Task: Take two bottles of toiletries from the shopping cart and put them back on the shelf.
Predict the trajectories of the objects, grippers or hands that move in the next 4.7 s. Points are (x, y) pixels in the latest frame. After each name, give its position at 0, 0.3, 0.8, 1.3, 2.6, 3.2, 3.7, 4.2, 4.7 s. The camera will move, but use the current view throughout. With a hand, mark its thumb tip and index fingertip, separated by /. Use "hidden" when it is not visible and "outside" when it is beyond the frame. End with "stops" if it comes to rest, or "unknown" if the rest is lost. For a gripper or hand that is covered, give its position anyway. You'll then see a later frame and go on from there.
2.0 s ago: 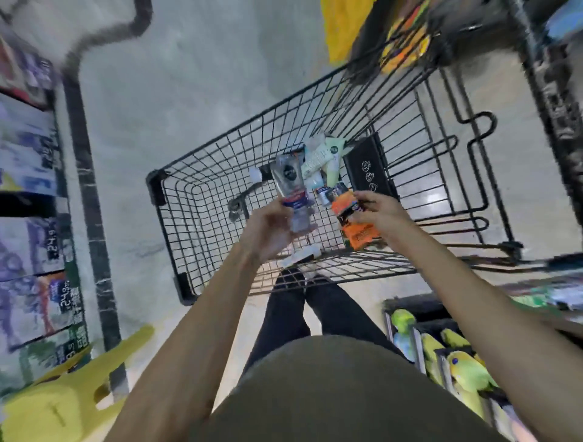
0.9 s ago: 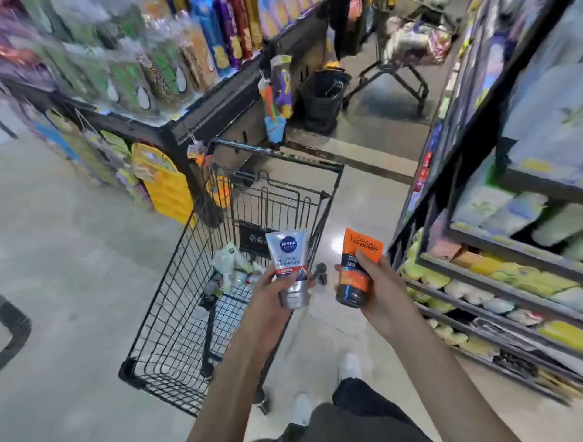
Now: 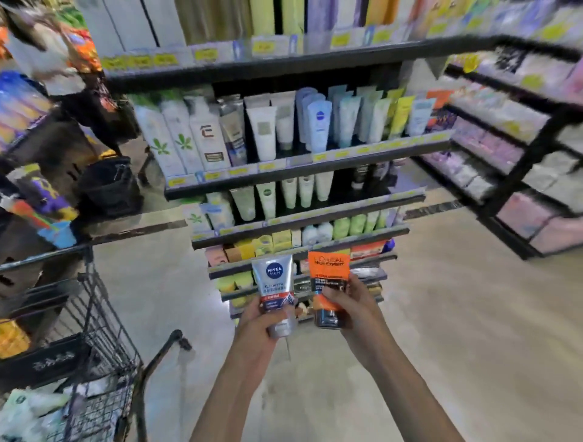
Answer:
silver Nivea Men tube with red stripe: (276, 292) (368, 273) (434, 216) (464, 173) (467, 156) (452, 165) (430, 174) (416, 169) (409, 172)
orange L'Oreal Men Expert tube: (329, 286) (396, 282) (456, 243) (475, 169) (425, 120) stops
left hand: (294, 315)/(286, 291) (373, 295)/(361, 272) (434, 242)/(421, 224) (461, 196)/(444, 187) (457, 180)/(436, 174) (444, 189)/(427, 181) (424, 193)/(413, 190) (416, 178)/(407, 172) (410, 182)/(400, 176)
right hand: (320, 294)/(324, 276) (408, 278)/(409, 261) (473, 237)/(472, 218) (489, 161)/(488, 153) (446, 115)/(446, 106) (449, 116)/(452, 107) (440, 170)/(439, 169) (419, 192)/(420, 188) (419, 193)/(421, 188)

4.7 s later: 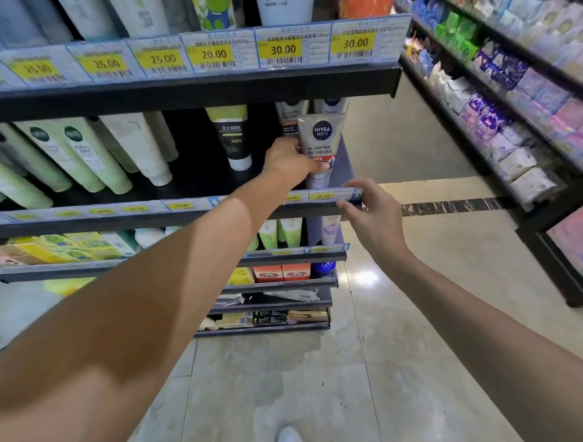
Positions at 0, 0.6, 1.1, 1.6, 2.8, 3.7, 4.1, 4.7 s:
silver Nivea Men tube with red stripe: (321, 148) (330, 132) (332, 134) (327, 138) stops
left hand: (331, 171)/(317, 154) (339, 153)/(326, 138) (336, 153)/(320, 144) (230, 265)/(215, 242) unknown
right hand: (339, 200)/(344, 189) (339, 202)/(345, 187) (336, 207)/(343, 184) (292, 313)/(289, 273) unknown

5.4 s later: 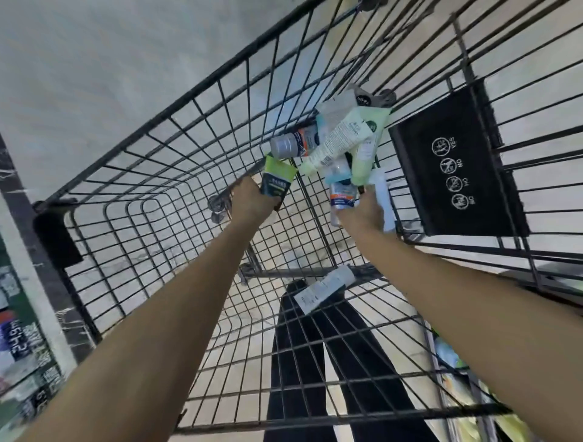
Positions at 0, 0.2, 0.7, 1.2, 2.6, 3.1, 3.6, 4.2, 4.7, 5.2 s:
black and lime green face wash tube: (276, 180) (275, 196) (285, 241) hidden hidden hidden hidden outside outside outside
silver Nivea Men tube with orange stripe: (343, 196) (341, 198) (379, 232) hidden hidden hidden hidden hidden hidden hidden
left hand: (276, 198)/(256, 187) (282, 208)/(265, 204) (306, 267)/(281, 239) unknown
right hand: (336, 211)/(355, 199) (333, 214)/(344, 210) (359, 266)/(363, 234) unknown

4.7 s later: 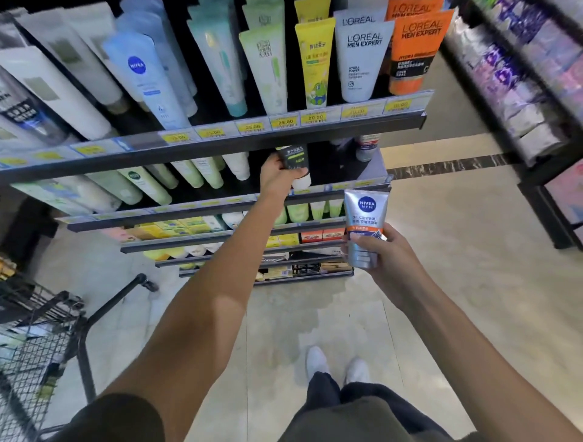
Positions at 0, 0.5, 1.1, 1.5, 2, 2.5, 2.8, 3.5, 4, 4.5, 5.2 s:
silver Nivea Men tube with orange stripe: (364, 226) (345, 228) (341, 213) (340, 165) (338, 158) (337, 145) (336, 147) (338, 157) hidden hidden hidden
left hand: (307, 174)/(294, 161) (306, 178)/(292, 164) (304, 191)/(288, 175) (292, 200)/(283, 189) (292, 200)/(283, 185) (292, 200)/(283, 184) (291, 202)/(282, 186) (259, 282)/(241, 266) outside outside outside
right hand: (349, 240)/(353, 223) (337, 242)/(344, 224) (331, 227)/(339, 215) (325, 174)/(340, 165) (326, 169)/(346, 151) (326, 157)/(343, 144) (327, 160)/(342, 148) (290, 304)/(286, 284) (124, 438)/(111, 412) outside outside

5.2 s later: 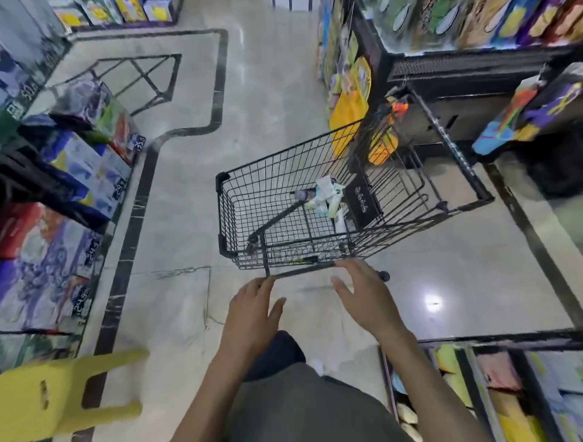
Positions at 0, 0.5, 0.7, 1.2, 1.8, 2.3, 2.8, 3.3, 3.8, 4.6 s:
black and lime green tube with white back: hidden (311, 255) (311, 255) (311, 255) (310, 255) (303, 239) (299, 180) (315, 150) (356, 195) outside
white tube with gold cap: (341, 222) (341, 222) (341, 222) (341, 222) (336, 223) (335, 228) (337, 173) (367, 145) (397, 238) outside
left hand: (281, 296)/(273, 279) (294, 221)/(287, 215) (301, 220)/(295, 215) (308, 248)/(305, 243) (305, 254)/(306, 252) (302, 234)/(298, 237) (296, 170)/(295, 178) (318, 139)/(323, 142) (358, 188)/(363, 182) outside
right hand: (335, 277)/(337, 263) (333, 225)/(334, 220) (334, 213)/(335, 209) (334, 217)/(342, 218) (332, 230)/(342, 219) (332, 231)/(338, 227) (336, 175)/(336, 170) (363, 146)/(368, 137) (388, 231)/(401, 228) outside

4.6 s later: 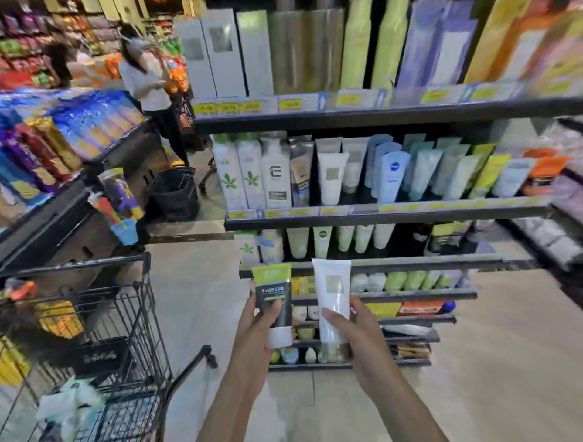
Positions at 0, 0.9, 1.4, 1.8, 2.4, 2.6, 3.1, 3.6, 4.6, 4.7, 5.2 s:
black and lime green tube with white back: (274, 303) (317, 225) (313, 207) (313, 211) (313, 211) (313, 213) (325, 227) (388, 252) (415, 231) (415, 233) (409, 239)
white tube with gold cap: (333, 306) (367, 209) (367, 170) (361, 167) (360, 176) (360, 176) (354, 186) stops
left hand: (283, 306)/(276, 288) (330, 233)/(322, 221) (327, 214)/(318, 202) (327, 218)/(317, 205) (326, 218)/(316, 205) (327, 219)/(317, 206) (338, 235)/(330, 222) (406, 263)/(393, 247) (428, 240)/(413, 230) (427, 241)/(412, 229) (421, 252)/(407, 239)
right hand: (323, 312)/(329, 295) (355, 211)/(367, 204) (354, 177)/(370, 166) (350, 174)/(367, 162) (350, 186)/(362, 176) (351, 188)/(363, 176) (366, 202)/(372, 190) (437, 243)/(435, 242) (447, 258)/(455, 260) stops

